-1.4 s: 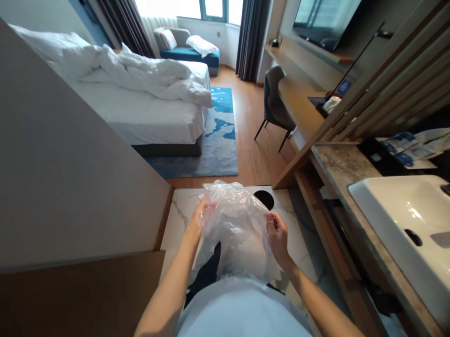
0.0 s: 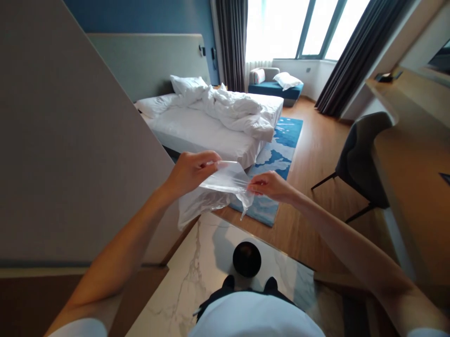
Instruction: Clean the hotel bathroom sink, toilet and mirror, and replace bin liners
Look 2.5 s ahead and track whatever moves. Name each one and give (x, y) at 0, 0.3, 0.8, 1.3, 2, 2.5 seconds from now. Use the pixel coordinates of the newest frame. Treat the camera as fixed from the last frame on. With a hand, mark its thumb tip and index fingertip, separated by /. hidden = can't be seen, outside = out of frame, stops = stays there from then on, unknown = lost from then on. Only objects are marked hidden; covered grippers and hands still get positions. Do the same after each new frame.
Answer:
clear plastic bin liner: (214, 190) (210, 193) (222, 207) (308, 243) outside outside
left hand: (224, 162)/(219, 168) (205, 160)/(198, 157) (236, 214)/(227, 221) (339, 297)/(320, 288) outside outside
right hand: (246, 189)/(249, 194) (239, 191)/(246, 193) (228, 220)/(236, 219) outside outside outside

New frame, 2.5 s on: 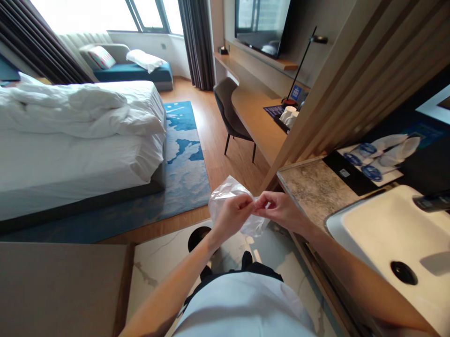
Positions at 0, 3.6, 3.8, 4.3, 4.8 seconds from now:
clear plastic bin liner: (236, 201) (208, 244) (207, 245) (214, 237) (212, 231)
left hand: (259, 201)/(248, 213) (214, 255)/(214, 256) (206, 255)/(206, 258) (210, 274)/(214, 278) (175, 287)/(179, 293)
right hand: (253, 210)/(258, 210) (215, 259)/(215, 261) (212, 255)/(214, 257) (208, 228)/(209, 230) (215, 241)/(216, 244)

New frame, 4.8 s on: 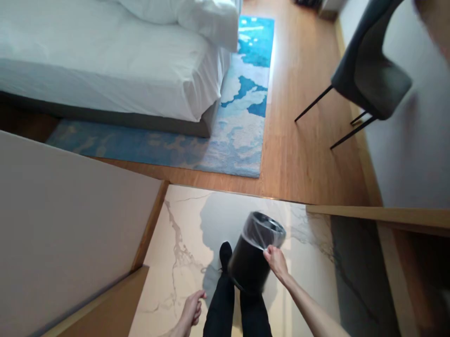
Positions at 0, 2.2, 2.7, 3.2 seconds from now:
clear plastic bin liner: (264, 230) (301, 289) outside (319, 272)
black round waste bin: (255, 254) (315, 291) outside (315, 277)
right hand: (267, 249)/(267, 256) outside/(327, 321) outside/(334, 319) (364, 330)/(346, 303)

